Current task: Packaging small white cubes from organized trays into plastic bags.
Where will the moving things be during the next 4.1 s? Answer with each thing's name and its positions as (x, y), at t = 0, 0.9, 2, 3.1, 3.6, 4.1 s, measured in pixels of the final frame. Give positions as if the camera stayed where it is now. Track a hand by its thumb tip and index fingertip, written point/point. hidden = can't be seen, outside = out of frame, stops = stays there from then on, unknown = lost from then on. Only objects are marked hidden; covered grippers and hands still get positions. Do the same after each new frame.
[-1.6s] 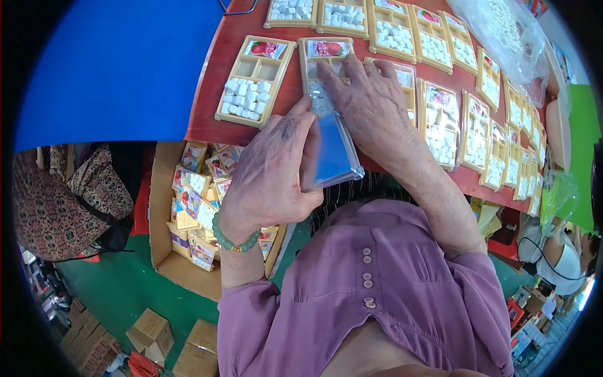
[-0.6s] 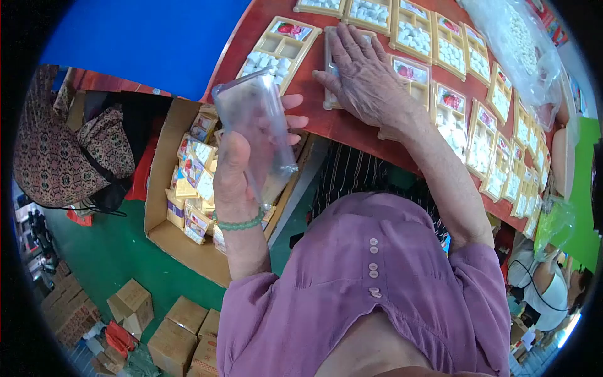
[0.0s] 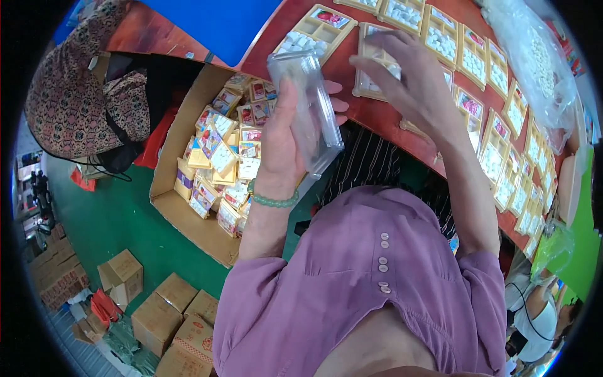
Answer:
stack of clear plastic lids: (306, 108) (344, 109) (263, 95) (268, 51) (286, 52) (274, 51)
clear plastic lid: hidden hidden (344, 86) (312, 36) (315, 40) (309, 41)
left hand: (273, 79)/(322, 70) (307, 89)/(364, 80) (297, 90)/(279, 60) (289, 69)/(259, 32) (297, 74)/(269, 29) (312, 79)/(263, 32)
right hand: (361, 60)/(374, 25) (352, 137)/(339, 138) (352, 108)/(350, 75) (338, 8)/(343, 9) (339, 12)/(350, 10) (336, 17)/(348, 16)

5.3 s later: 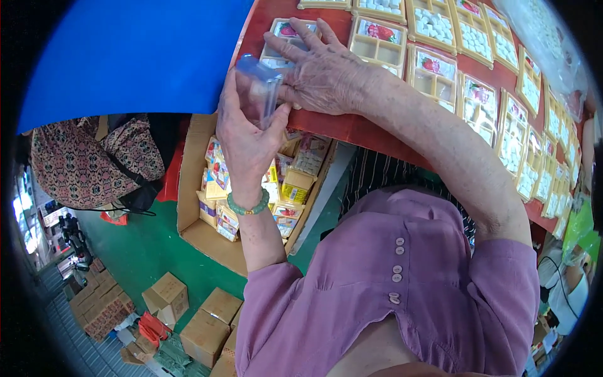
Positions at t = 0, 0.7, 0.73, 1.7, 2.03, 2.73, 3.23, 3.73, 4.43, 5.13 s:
stack of clear plastic lids: (259, 90) (241, 150) (241, 151) (360, 140) (365, 130) (342, 105) (269, 27) outside outside outside
clear plastic lid: (285, 57) (272, 68) (271, 67) (266, 61) stops
clear plastic lid: hidden hidden hidden hidden hidden (380, 97) (374, 13) outside outside outside
left hand: (286, 108)/(236, 72) (246, 168)/(222, 112) (237, 176)/(224, 111) (376, 179)/(370, 88) (386, 149)/(377, 80) (371, 104)/(363, 60) (309, 15)/(296, 1) outside outside outside
right hand: (277, 95)/(264, 66) (255, 103)/(244, 67) (255, 102)/(244, 64) (368, 137)/(356, 134) (381, 130)/(362, 123) (380, 65)/(369, 83) (366, 3)/outside outside outside outside

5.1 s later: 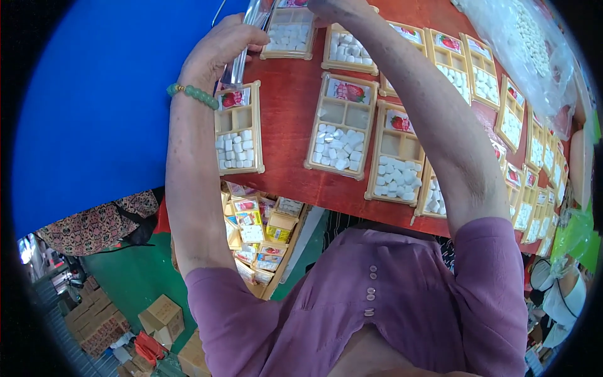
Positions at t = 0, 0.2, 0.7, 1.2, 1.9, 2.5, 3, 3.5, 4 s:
stack of clear plastic lids: (245, 40) (245, 41) (274, 32) (292, 54) (263, 66) (239, 63) (243, 69) (263, 52) (253, 38)
clear plastic lid: (290, 26) (291, 27) (294, 23) (295, 21) (277, 21) (296, 19) stops
left hand: (268, 36)/(263, 31) (268, 39)/(266, 33) (266, 54)/(273, 18) (259, 73)/(281, 36) (247, 88)/(273, 41) (231, 85)/(262, 34) (227, 91)/(252, 39) (253, 85)/(270, 31) (260, 77)/(261, 20)
right hand: (299, 0)/outside outside outside (308, 2)/(311, 2) (291, 26)/(292, 14) (566, 176)/(567, 172) (564, 186)/(565, 184) (567, 186)/(568, 180) (567, 197)/(571, 190)

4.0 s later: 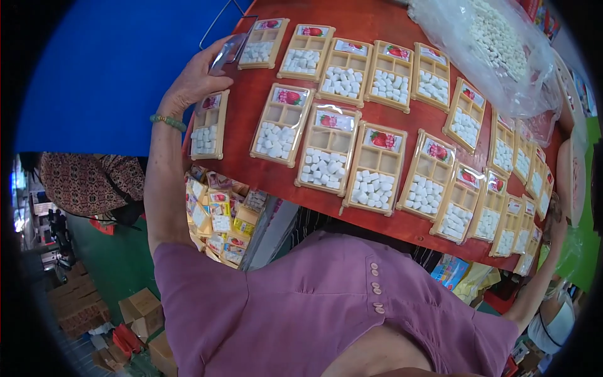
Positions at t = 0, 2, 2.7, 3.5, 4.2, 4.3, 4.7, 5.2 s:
stack of clear plastic lids: (226, 57) (244, 50) (248, 71) (300, 83) (300, 83) (299, 83) (292, 83) (256, 83)
clear plastic lid: hidden (345, 23) (306, 51) (313, 48) (303, 43) (302, 44) (299, 44) (308, 47)
left hand: (228, 86)/(235, 43) (267, 34)/(257, 18) (263, 59)/(264, 41) (284, 103)/(297, 58) (283, 101)/(298, 55) (282, 102)/(295, 57) (278, 103)/(289, 60) (278, 80)/(258, 46)
right hand: (556, 212)/(560, 205) (349, 13)/outside (324, 34)/(330, 37) (333, 24)/(340, 26) (301, 38)/(308, 26) (306, 52)/(302, 37) (304, 41)/(305, 27) (295, 33)/(302, 18)

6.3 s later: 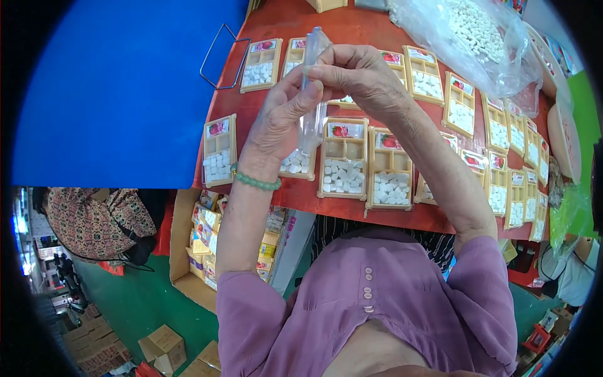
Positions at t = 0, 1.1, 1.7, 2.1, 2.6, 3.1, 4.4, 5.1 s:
stack of clear plastic lids: (312, 92) (326, 91) (331, 86) (320, 78) (309, 68) (311, 63) (289, 67) (288, 71)
clear plastic lid: hidden hidden hidden hidden (336, 66) (342, 65) (353, 65) (348, 71)
left hand: (316, 89)/(328, 65) (318, 84)/(346, 74) (334, 86)/(349, 69) (323, 58)/(339, 50) (330, 64)/(326, 53) (338, 63)/(334, 52) (304, 65)/(300, 49) (302, 72)/(300, 58)
right hand: (311, 71)/(314, 82) (335, 74)/(323, 78) (338, 78)/(330, 76) (326, 57)/(320, 68) (343, 54)/(335, 55) (347, 34)/(344, 51) (374, 48)/(376, 33) (363, 54)/(367, 42)

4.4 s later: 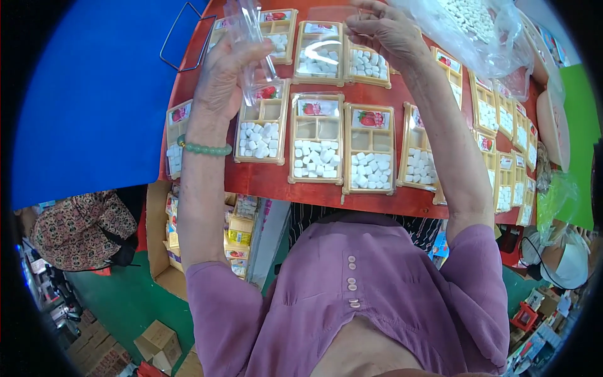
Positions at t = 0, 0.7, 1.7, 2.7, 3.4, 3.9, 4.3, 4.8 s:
stack of clear plastic lids: (250, 49) (249, 53) (324, 92) (324, 92) (309, 105) (269, 95) (265, 97) (255, 72)
clear plastic lid: (325, 40) (320, 46) (323, 41) (321, 43) (318, 45) (315, 43) (306, 41) (298, 45)
beige tray of white cubes: (318, 54) (318, 54) (318, 54) (318, 54) (319, 44) (316, 41) (306, 41) (299, 46)
left hand: (265, 45)/(262, 27) (264, 54)/(263, 36) (300, 115)/(303, 76) (298, 116)/(299, 81) (279, 127)/(291, 81) (248, 130)/(258, 76) (246, 135)/(252, 83) (263, 104)/(252, 55)
right hand: (349, 20)/(352, 3) (337, 27)/(341, 12) (334, 23)/(346, 12) (335, 19)/(339, 15) (336, 20)/(335, 19) (284, 25)/(299, 8) (280, 28)/(295, 8) (263, 26)/(282, 0)

